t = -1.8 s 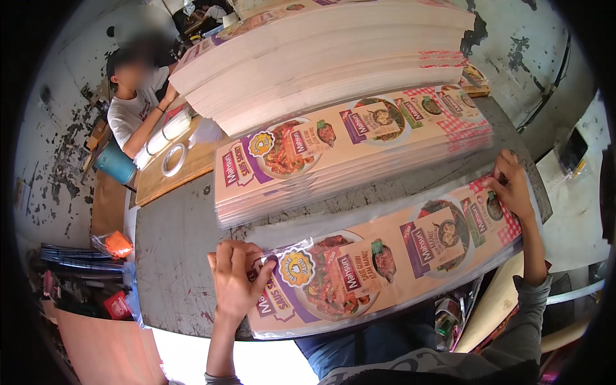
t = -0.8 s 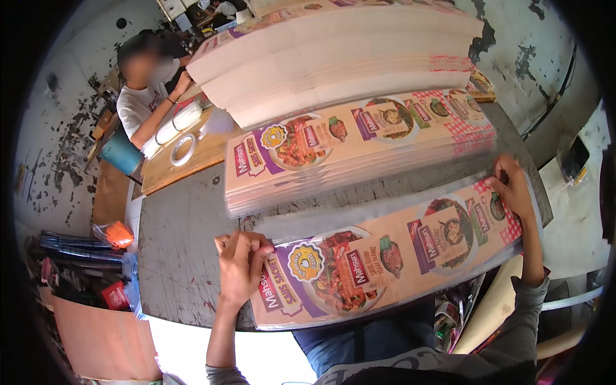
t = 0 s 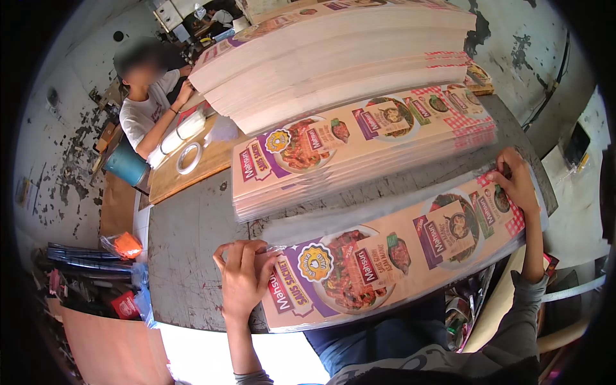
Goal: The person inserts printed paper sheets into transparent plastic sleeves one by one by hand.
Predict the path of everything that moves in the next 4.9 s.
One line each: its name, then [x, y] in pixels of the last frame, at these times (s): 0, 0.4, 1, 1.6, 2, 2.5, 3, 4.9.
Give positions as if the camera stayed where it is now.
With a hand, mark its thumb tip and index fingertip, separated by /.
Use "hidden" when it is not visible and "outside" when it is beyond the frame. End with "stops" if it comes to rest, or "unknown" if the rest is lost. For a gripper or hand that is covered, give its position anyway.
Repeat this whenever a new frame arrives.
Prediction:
printed sheet in clear sleeve: [409, 248] [411, 249] [411, 251] [411, 249] [408, 249] [413, 249] [429, 222] hidden
left hand: [274, 261]/[260, 249] [256, 384]/[302, 361] outside [272, 307]/[257, 294] [251, 300]/[251, 289] [228, 324]/[235, 303] [270, 317]/[265, 283] unknown
right hand: [490, 176]/[504, 170] [490, 177]/[503, 170] [491, 175]/[503, 168] [493, 173]/[507, 167] [502, 164]/[518, 163] [497, 164]/[511, 159] [523, 131]/[535, 128] unknown

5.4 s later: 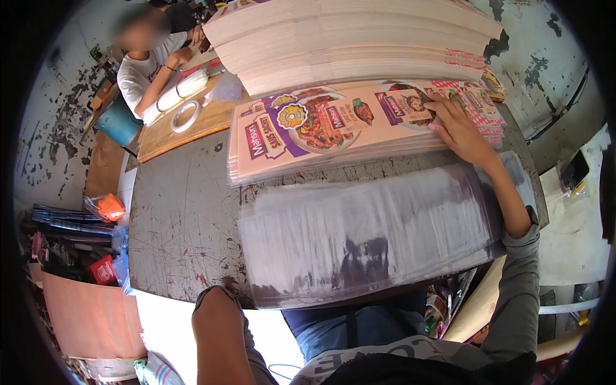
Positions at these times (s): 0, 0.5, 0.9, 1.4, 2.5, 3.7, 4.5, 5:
printed Mahsuri paper sheet: outside outside outside outside [397, 127] [229, 116] [420, 147] [412, 151]
clear plastic sleeve: [397, 234] [397, 234] [397, 234] [397, 234] [397, 234] [417, 234] [410, 230] [399, 229]

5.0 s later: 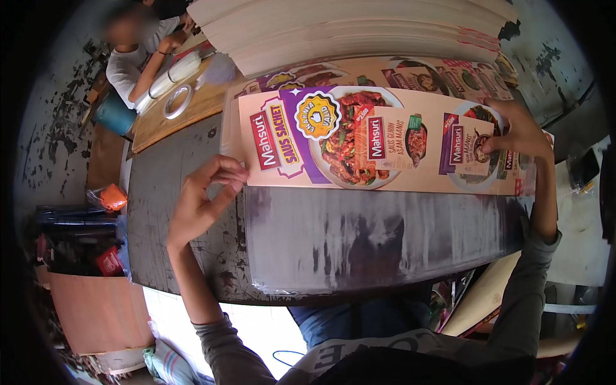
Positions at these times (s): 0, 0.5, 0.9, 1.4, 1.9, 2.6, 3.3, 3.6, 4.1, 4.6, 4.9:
printed Mahsuri paper sheet: [429, 142] [431, 142] [430, 143] [427, 158] [420, 170] [420, 180] [418, 190] [421, 204] [426, 220] [413, 192] [414, 198]
clear plastic sleeve: [409, 229] [404, 232] [409, 230] [402, 235] [409, 234] [420, 240] [420, 241] [422, 245] [424, 252] [420, 230] [419, 222]
left hand: [239, 183]/[239, 176] [242, 193]/[236, 164] [241, 194]/[233, 155] [241, 194]/[236, 157] [244, 194]/[239, 166] [333, 239]/[315, 170] [332, 237]/[316, 163] [331, 229]/[308, 170] [322, 251]/[302, 189] [302, 219]/[280, 170] [303, 213]/[279, 171]
right hand: [486, 154]/[471, 102] [485, 156]/[475, 104] [487, 154]/[477, 112] [480, 161]/[473, 125] [474, 169]/[469, 136] [492, 181]/[481, 121] [469, 201]/[481, 137] [471, 195]/[483, 145] [512, 235]/[512, 175] [493, 190]/[504, 143] [490, 182]/[502, 144]

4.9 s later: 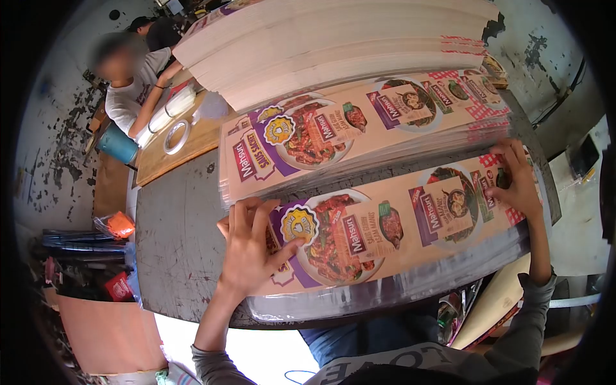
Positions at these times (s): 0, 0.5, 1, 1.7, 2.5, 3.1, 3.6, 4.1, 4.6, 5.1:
printed Mahsuri paper sheet: [405, 221] [408, 238] [408, 239] [408, 244] [409, 248] [416, 257] [418, 263] [379, 122] [357, 107] [355, 107]
clear plastic sleeve: [407, 246] [408, 247] [408, 244] [408, 245] [409, 248] [416, 257] [418, 263] [379, 122] [357, 107] [355, 107]
left hand: [299, 244]/[273, 205] [286, 242]/[271, 225] [264, 235]/[253, 233] [270, 233]/[255, 232] [267, 248]/[245, 232] [251, 244]/[246, 230] [228, 297]/[245, 250] [197, 158]/[202, 149] [265, 206]/[225, 148] [260, 183]/[216, 159]
right hand: [485, 193]/[494, 153] [484, 191]/[500, 162] [493, 178]/[508, 165] [493, 173]/[509, 167] [514, 163]/[526, 160] [534, 161]/[545, 165] [529, 152]/[542, 157] [483, 50]/[495, 50] [472, 81]/[476, 67] [480, 88]/[483, 74]

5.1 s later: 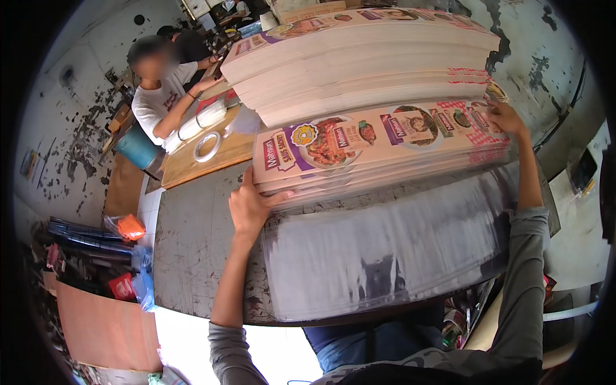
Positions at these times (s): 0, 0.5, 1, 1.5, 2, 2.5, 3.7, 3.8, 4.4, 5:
printed Mahsuri paper sheet: [358, 16] [358, 16] [363, 18] [387, 32] [381, 155] [382, 146] [359, 156] [400, 170] [414, 176] [419, 176]
clear plastic sleeve: [406, 246] [406, 246] [406, 246] [406, 246] [409, 249] [409, 251] [411, 254] [410, 254] [407, 264] [408, 263]
left hand: [290, 193]/[250, 169] [354, 244]/[351, 214] [358, 240]/[351, 211] [350, 230]/[351, 211] [341, 226]/[355, 212] [352, 235]/[362, 227] [342, 220]/[343, 215] [344, 217]/[342, 213] [261, 234]/[256, 235] [265, 239]/[264, 239]
right hand: [483, 114]/[487, 100] [431, 38]/[433, 22] [419, 28]/[421, 15] [458, 72]/[444, 42] [419, 163]/[416, 113] [420, 143]/[425, 107] [398, 159]/[410, 131] [431, 168]/[442, 141] [444, 176]/[451, 149] [448, 176]/[449, 148]

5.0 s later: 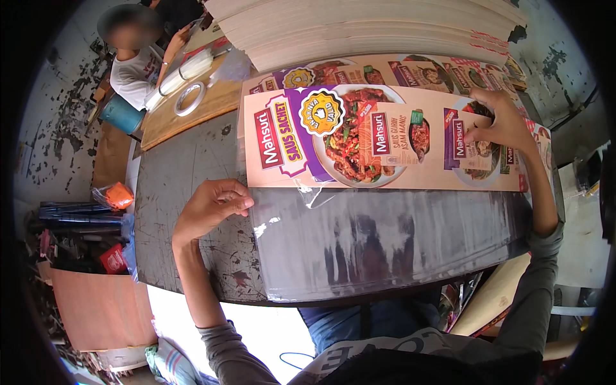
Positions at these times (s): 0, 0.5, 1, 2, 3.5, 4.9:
printed Mahsuri paper sheet: [432, 137] [436, 136] [435, 151] [431, 185] [438, 228] [434, 207]
clear plastic sleeve: [414, 235] [413, 230] [414, 230] [429, 234] [437, 234] [435, 214]
left hand: [251, 201]/[250, 201] [255, 190]/[254, 193] [254, 191]/[255, 194] [309, 215]/[297, 156] [329, 237]/[319, 197] [289, 187]/[277, 184]
right hand: [468, 141]/[470, 111] [469, 138]/[473, 107] [465, 150]/[473, 118] [487, 199]/[492, 139] [478, 216]/[492, 166] [487, 169]/[500, 157]

